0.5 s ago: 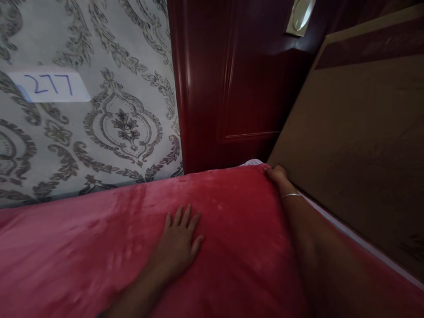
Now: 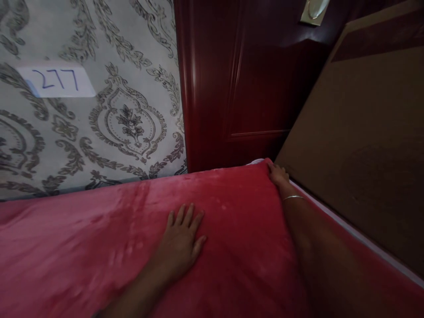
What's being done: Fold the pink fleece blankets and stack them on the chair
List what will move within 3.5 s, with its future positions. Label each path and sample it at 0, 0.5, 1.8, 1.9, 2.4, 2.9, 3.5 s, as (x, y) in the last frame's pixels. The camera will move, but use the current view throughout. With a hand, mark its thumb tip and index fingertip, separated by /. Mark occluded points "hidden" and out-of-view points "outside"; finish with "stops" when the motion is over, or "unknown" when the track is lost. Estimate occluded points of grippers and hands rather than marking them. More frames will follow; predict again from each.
pink fleece blanket: (152, 247) (151, 242) (152, 239) (151, 245) (115, 296) outside outside
left hand: (203, 235)/(202, 213) (203, 232)/(202, 211) (207, 228)/(208, 208) (207, 228)/(208, 207) (200, 246)/(201, 220) outside unknown
right hand: (272, 171)/(266, 163) (287, 180)/(287, 181) (358, 231)/(358, 233) (356, 226)/(354, 226) (278, 227)/(276, 212) (279, 230)/(274, 215) outside

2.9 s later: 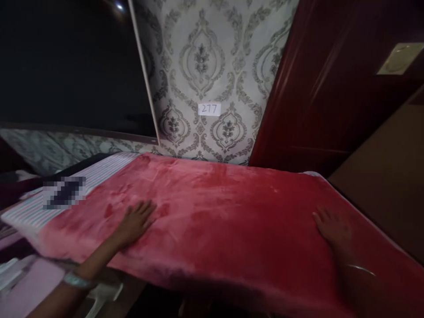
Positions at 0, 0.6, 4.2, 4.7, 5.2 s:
pink fleece blanket: (215, 216) (204, 218) (183, 216) (183, 209) (192, 201)
left hand: (152, 217)/(156, 205) (84, 218)/(82, 214) (117, 204)/(118, 194) unknown
right hand: (315, 213)/(315, 207) (223, 233)/(219, 229) (225, 241)/(226, 224) (244, 241)/(244, 221) (292, 240)/(294, 227)

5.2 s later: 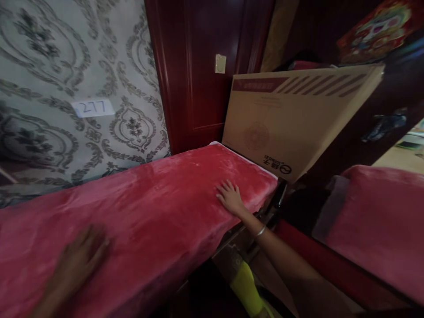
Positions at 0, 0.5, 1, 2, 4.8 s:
pink fleece blanket: (126, 225) (134, 212) (141, 204) (143, 201) (136, 239)
left hand: (102, 245)/(104, 235) (163, 219)/(161, 205) (160, 221)/(160, 208) (158, 221)/(159, 209) outside
right hand: (217, 194)/(216, 186) (249, 173)/(251, 169) (255, 167)/(256, 161) (262, 168)/(265, 171) (175, 206)/(171, 198)

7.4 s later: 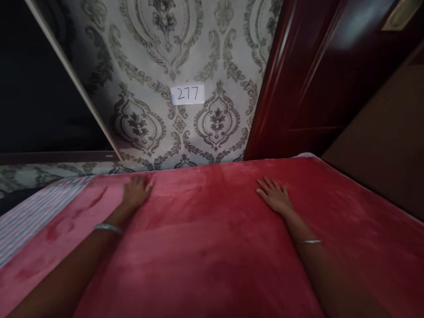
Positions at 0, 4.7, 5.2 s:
left hand: (165, 183)/(160, 177) (124, 195)/(117, 197) (121, 198)/(118, 197)

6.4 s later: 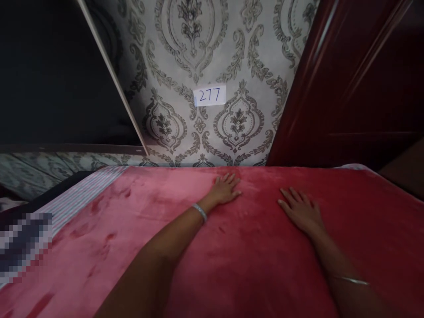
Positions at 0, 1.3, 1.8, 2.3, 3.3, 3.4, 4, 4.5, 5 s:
pink fleece blanket: (222, 238) (215, 229) (224, 235) (226, 219) (233, 213) (234, 215) (229, 209) (235, 218) (238, 216)
left hand: (242, 192)/(239, 180) (134, 169)/(128, 171) (221, 179)/(217, 170) stops

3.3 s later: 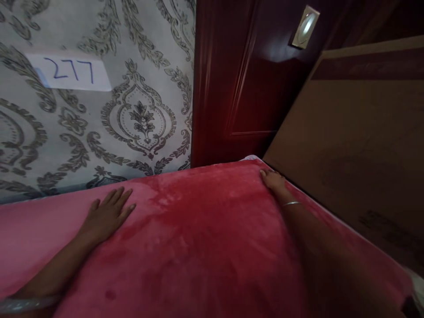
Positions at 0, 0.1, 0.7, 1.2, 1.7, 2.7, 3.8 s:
pink fleece blanket: (152, 247) (152, 251) (154, 237) (149, 260) (144, 263) (153, 268) outside
right hand: (260, 171)/(260, 171) (249, 179)/(248, 174) (281, 185)/(278, 180) (284, 185)/(283, 181) (246, 237)/(239, 215) (284, 254)/(277, 229) (260, 264)/(251, 236)

